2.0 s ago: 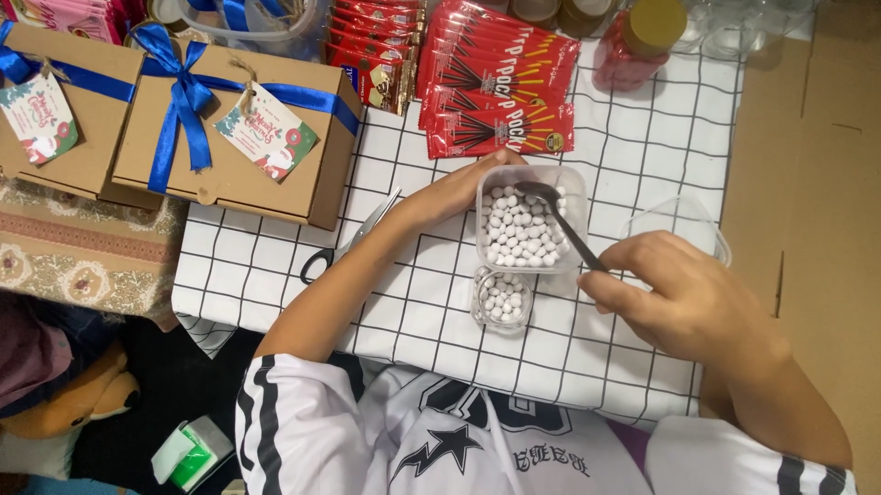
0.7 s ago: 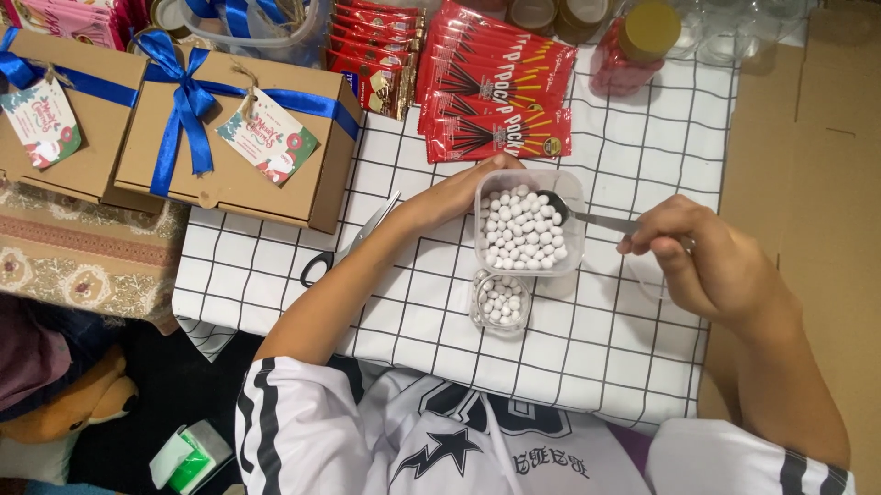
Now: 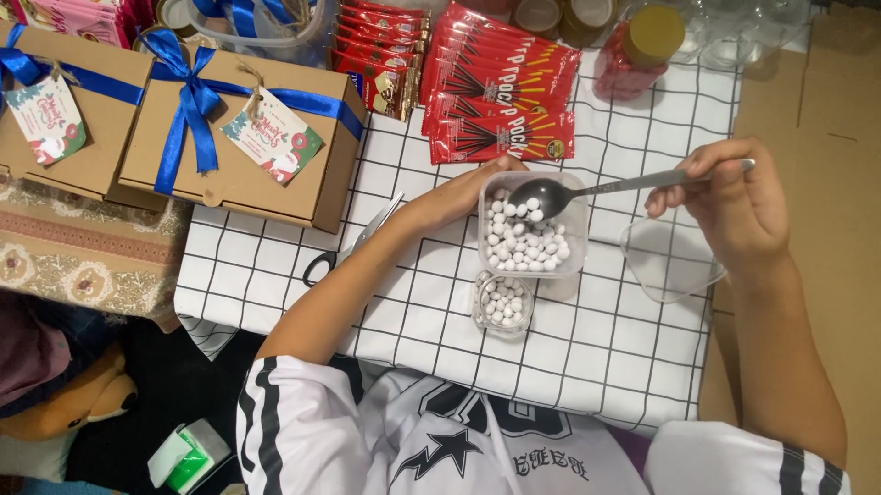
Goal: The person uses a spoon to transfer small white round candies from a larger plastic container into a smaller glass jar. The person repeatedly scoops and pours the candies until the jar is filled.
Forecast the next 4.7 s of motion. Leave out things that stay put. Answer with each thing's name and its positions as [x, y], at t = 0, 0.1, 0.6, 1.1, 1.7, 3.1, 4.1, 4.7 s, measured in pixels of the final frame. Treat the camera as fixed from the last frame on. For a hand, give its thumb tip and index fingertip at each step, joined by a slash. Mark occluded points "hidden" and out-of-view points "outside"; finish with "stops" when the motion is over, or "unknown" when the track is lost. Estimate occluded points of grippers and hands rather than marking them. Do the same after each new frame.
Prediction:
long metal spoon: [622, 186] [627, 185] [636, 212] [606, 270] [604, 188] [587, 205] [589, 212] [601, 227]
right hand: [725, 169]/[693, 174] [732, 168]/[698, 173] [762, 189]/[721, 199] [735, 275]/[683, 283] [698, 168]/[665, 173] [673, 173]/[640, 184] [682, 168]/[650, 186] [717, 180]/[681, 197]

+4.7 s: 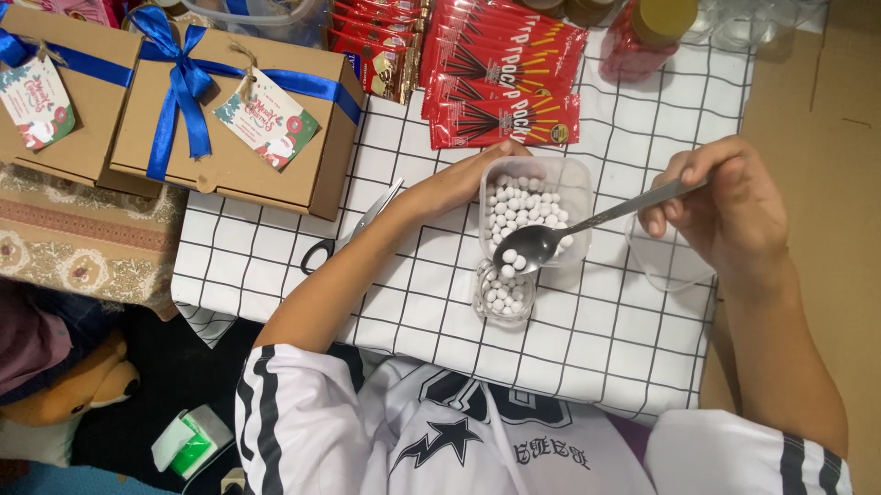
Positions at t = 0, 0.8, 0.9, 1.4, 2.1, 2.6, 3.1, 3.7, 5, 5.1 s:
long metal spoon: [606, 216] [612, 189] [611, 190] [615, 198] [614, 198] [609, 226] [616, 191] [631, 194] [627, 206] [626, 208]
right hand: [729, 166]/[690, 184] [718, 173]/[679, 176] [718, 167]/[679, 172] [719, 158]/[681, 169] [720, 148]/[684, 169] [725, 192]/[686, 206] [724, 174]/[685, 178] [736, 182]/[692, 192] [732, 180]/[689, 195] [728, 184]/[687, 198]

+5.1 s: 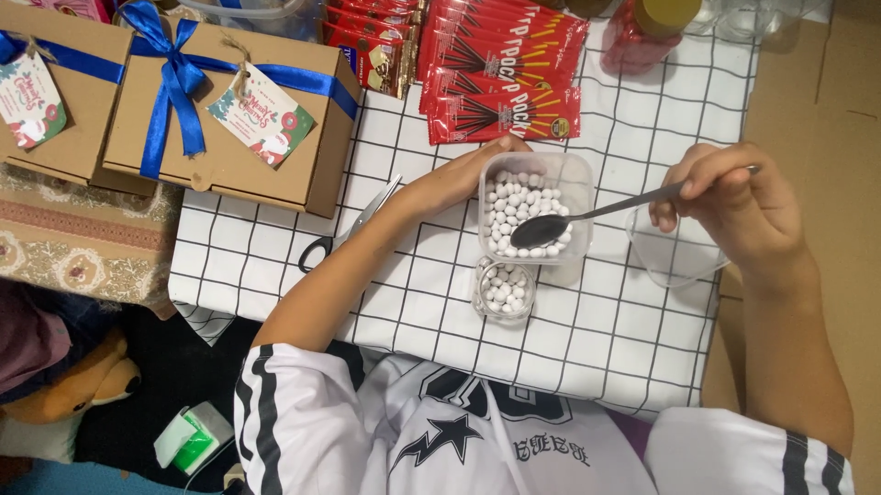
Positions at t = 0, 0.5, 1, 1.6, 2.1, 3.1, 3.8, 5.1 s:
long metal spoon: [628, 203] [632, 205] [634, 209] [623, 200] [612, 201] [604, 193] [602, 199] [632, 223]
right hand: [731, 179]/[690, 193] [737, 182]/[690, 206] [737, 186]/[691, 209] [724, 166]/[686, 177] [709, 169]/[675, 179] [704, 165]/[667, 174] [704, 164]/[667, 176] [772, 211]/[721, 222]

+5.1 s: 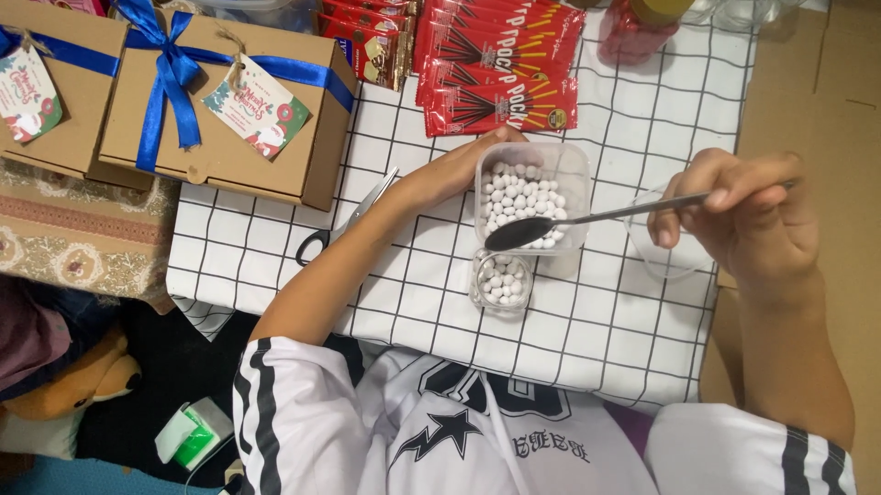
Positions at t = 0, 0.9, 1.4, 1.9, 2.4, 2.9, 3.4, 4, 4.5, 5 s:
long metal spoon: [628, 210] [599, 162] [595, 168] [595, 179] [594, 191] [611, 188] [640, 211] [638, 246] [618, 161] [589, 180]
right hand: [767, 196]/[716, 208] [700, 156]/[663, 156] [692, 159]/[653, 163] [701, 154]/[660, 162] [702, 148]/[659, 165] [728, 141]/[686, 162] [778, 157]/[724, 180] [756, 212]/[707, 232] [733, 156]/[691, 150] [690, 150]/[649, 156]

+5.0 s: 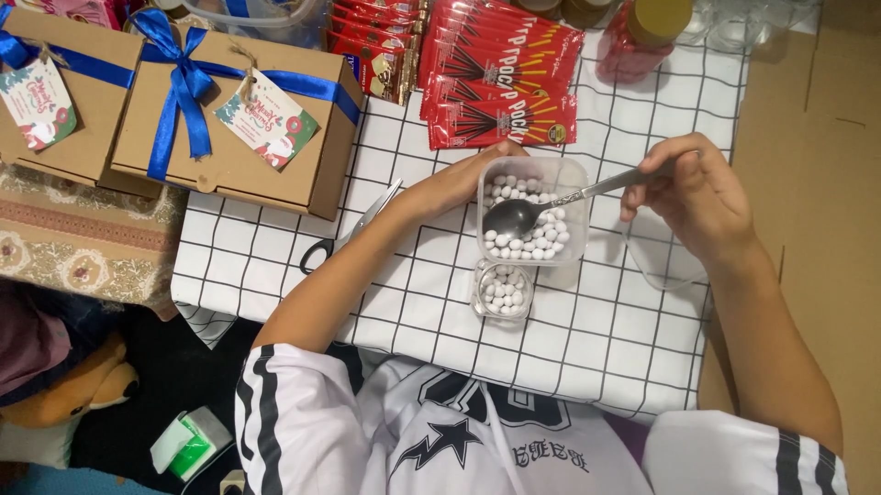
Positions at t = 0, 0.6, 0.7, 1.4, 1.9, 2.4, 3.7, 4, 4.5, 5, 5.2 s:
long metal spoon: [589, 191] [594, 199] [595, 199] [606, 217] [599, 223] [598, 227] [595, 196] [599, 202] [596, 203] [606, 200] [618, 199]
right hand: [687, 163]/[647, 169] [693, 159]/[655, 173] [694, 160]/[656, 174] [730, 170]/[688, 186] [732, 181]/[686, 196] [729, 191]/[683, 208] [703, 170]/[663, 179] [707, 168]/[665, 178] [701, 163]/[662, 179] [720, 151]/[679, 172] [743, 149]/[698, 168]

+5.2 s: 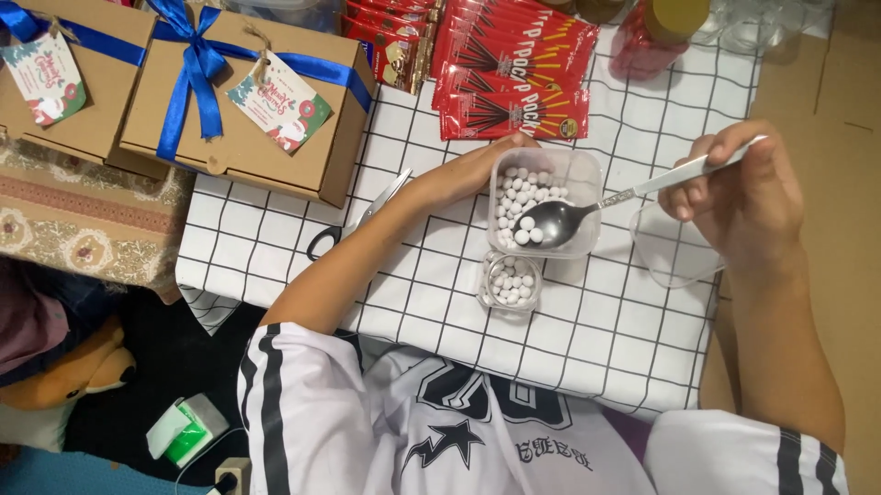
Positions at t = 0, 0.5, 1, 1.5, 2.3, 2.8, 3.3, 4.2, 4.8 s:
long metal spoon: [633, 193] [680, 221] [668, 248] [657, 252] [636, 264] [632, 267] [712, 296] [615, 146] [595, 147]
right hand: [763, 145]/[716, 163] [849, 168]/[780, 190] [804, 211]/[745, 229] [778, 224]/[726, 237] [738, 245]/[695, 249] [728, 249]/[686, 256] outside/[795, 294] [698, 92]/[662, 106] [684, 79]/[644, 95]

